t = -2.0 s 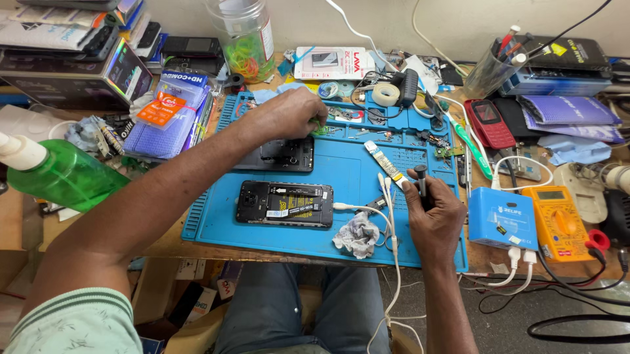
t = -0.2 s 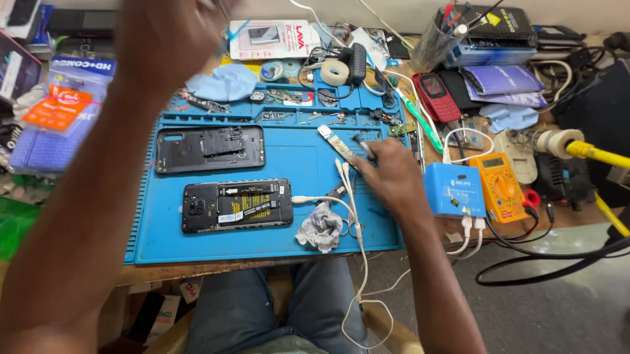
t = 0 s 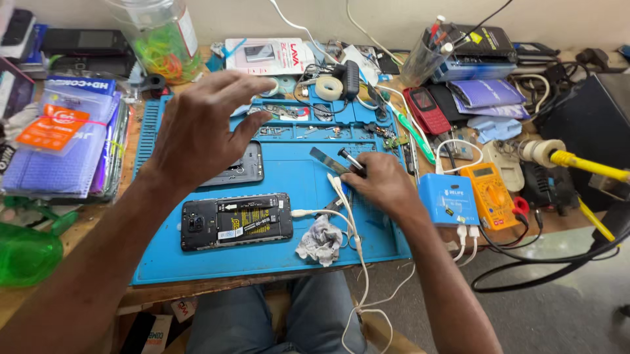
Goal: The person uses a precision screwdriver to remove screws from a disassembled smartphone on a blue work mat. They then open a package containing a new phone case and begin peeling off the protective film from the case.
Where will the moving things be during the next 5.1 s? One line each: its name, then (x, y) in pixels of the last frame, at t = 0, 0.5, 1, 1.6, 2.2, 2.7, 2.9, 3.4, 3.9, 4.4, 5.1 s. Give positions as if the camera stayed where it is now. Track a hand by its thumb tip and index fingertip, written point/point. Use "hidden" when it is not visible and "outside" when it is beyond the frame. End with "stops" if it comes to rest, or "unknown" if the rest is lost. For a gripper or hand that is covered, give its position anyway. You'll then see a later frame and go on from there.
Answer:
black and silver precision screwdriver: (354, 162) (443, 126) (398, 109) (382, 122) (386, 119) (388, 114) (394, 113) (379, 120) (372, 122) (380, 116) (381, 116)
flat metal strip with yellow label: (335, 165) (371, 177) stops
left hand: (268, 119)/(269, 87) (242, 129)/(236, 99) (235, 140)/(226, 109) (235, 135)/(226, 112) (240, 132)/(234, 111) (255, 149)/(252, 125) (257, 152)/(255, 126) stops
right hand: (345, 176)/(357, 170) (455, 102)/(425, 115) (389, 102)/(387, 105) (363, 122)/(366, 119) (366, 120)/(371, 113) (371, 117)/(381, 112) (356, 125)/(380, 108) (352, 120)/(360, 117) (355, 122)/(360, 119) (357, 120)/(371, 109) (361, 119)/(374, 111)

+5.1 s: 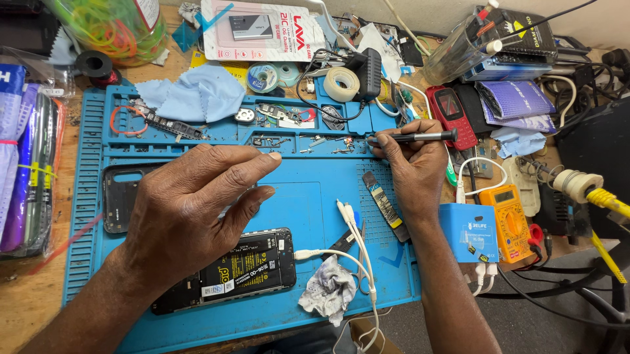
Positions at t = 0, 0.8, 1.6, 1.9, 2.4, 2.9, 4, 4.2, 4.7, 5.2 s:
black and silver precision screwdriver: (409, 138) (344, 179) (337, 190) (343, 195) (353, 249) (347, 250) (345, 249) (345, 249) (344, 250) (350, 250)
left hand: (270, 194)/(272, 163) (286, 205)/(282, 204) (243, 149)/(249, 147) (265, 175)/(256, 168) (271, 241)/(282, 220) (269, 241)/(277, 224) (269, 244)/(287, 221) (268, 243)/(290, 222) (267, 242)/(291, 226) (269, 248)/(285, 227)
right hand: (385, 137)/(402, 130) (316, 191)/(334, 172) (318, 192)/(329, 187) (324, 196)/(335, 187) (330, 244)/(338, 235) (325, 247)/(332, 241) (324, 247)/(332, 241) (324, 246)/(330, 240) (322, 246)/(330, 240) (327, 246)/(340, 239)

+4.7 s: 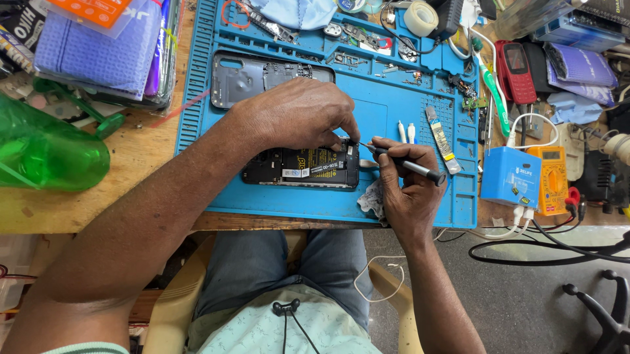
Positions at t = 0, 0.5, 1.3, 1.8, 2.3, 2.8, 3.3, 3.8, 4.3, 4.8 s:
black and silver precision screwdriver: (404, 162) (410, 162) (398, 119) (389, 124) (403, 126) (403, 125) (399, 115) (397, 119) (412, 108) (421, 108)
left hand: (333, 148)/(356, 138) (334, 153)/(350, 139) (336, 154)/(352, 143) (339, 152)/(355, 139) (340, 151)/(355, 138) (341, 152)/(357, 140) (340, 152)/(357, 140) (342, 151)/(357, 139) (371, 48)/(362, 38) (378, 9)/outside
right hand: (383, 157)/(391, 152) (389, 156)/(402, 151) (370, 128)/(418, 83) (385, 119)/(422, 97) (385, 120)/(411, 81) (381, 129)/(414, 82) (378, 120)/(417, 68) (383, 127)/(417, 83) (394, 109)/(447, 75) (402, 105)/(468, 71)

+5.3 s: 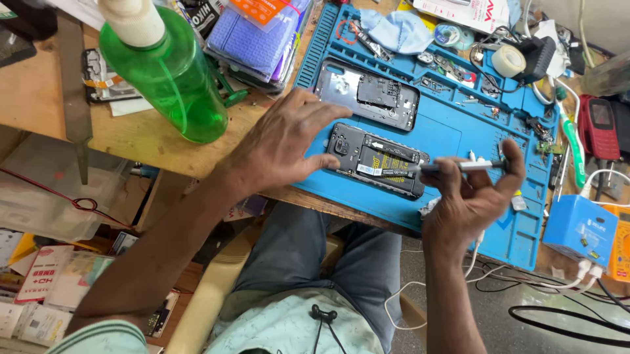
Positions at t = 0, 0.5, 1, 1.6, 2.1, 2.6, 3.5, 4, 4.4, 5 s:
black and silver precision screwdriver: (458, 168) (399, 119) (393, 116) (393, 117) (392, 118) (364, 126) (370, 117) (449, 114) (598, 139) (628, 145)
left hand: (333, 163)/(346, 112) (329, 173)/(333, 115) (331, 175)/(334, 113) (331, 175)/(333, 115) (331, 176)/(334, 115) (330, 175)/(333, 113) (327, 176)/(333, 115) (327, 170)/(343, 131) (320, 169)/(335, 127) (463, 126)/(496, 110)
right hand: (444, 157)/(504, 145) (388, 113)/(436, 82) (379, 114)/(423, 83) (378, 115)/(423, 84) (379, 116)/(423, 86) (355, 132)/(374, 102) (349, 121)/(370, 80) (430, 113)/(502, 79) (589, 132)/outside (604, 139)/outside

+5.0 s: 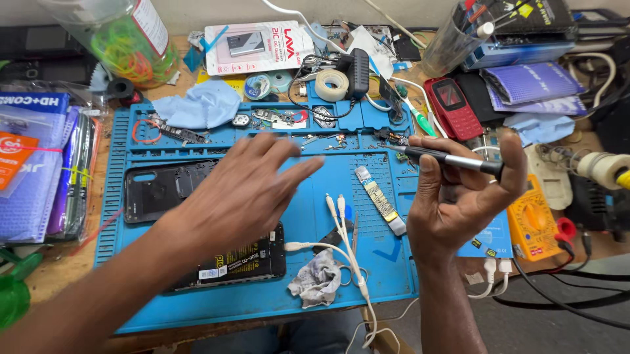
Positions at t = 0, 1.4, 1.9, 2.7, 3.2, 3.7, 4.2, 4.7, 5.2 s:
black and silver precision screwdriver: (445, 158) (396, 141) (399, 143) (220, 241) (216, 242) (206, 260) stops
left hand: (291, 192)/(317, 161) (220, 207)/(233, 165) (148, 255)/(151, 216) (166, 316)/(127, 267) (169, 315)/(133, 263) (173, 311)/(139, 260) (175, 313)/(141, 261) (169, 317)/(151, 283) (170, 314)/(161, 290)
right hand: (426, 154)/(507, 146) (386, 143)/(412, 116) (395, 141)/(431, 115) (216, 245)/(237, 212) (214, 247)/(234, 214) (206, 267)/(224, 231) (205, 268)/(223, 234) stops

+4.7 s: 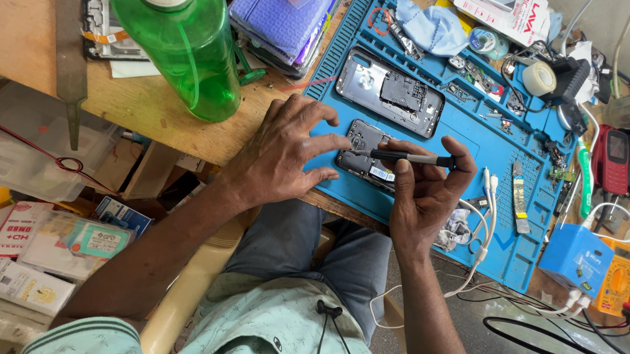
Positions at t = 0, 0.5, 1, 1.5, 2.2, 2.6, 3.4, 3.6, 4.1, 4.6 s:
black and silver precision screwdriver: (405, 157) (405, 157) (409, 159) (418, 168) (445, 184) (422, 188) (410, 157) stops
left hand: (336, 182)/(348, 146) (336, 180)/(341, 157) (332, 161)/(339, 140) (347, 163)/(346, 154) (361, 180)/(369, 165) (346, 168)/(353, 149) (327, 148)/(335, 139) (327, 148)/(336, 140) (327, 151)/(340, 148) (328, 150)/(341, 143)
right hand: (399, 162)/(441, 146) (400, 161)/(440, 145) (403, 164)/(445, 148) (414, 172)/(460, 158) (439, 187)/(487, 183) (419, 189)/(461, 176) (404, 159)/(443, 147) (402, 158)/(439, 145) (400, 159)/(437, 141) (401, 164)/(441, 150)

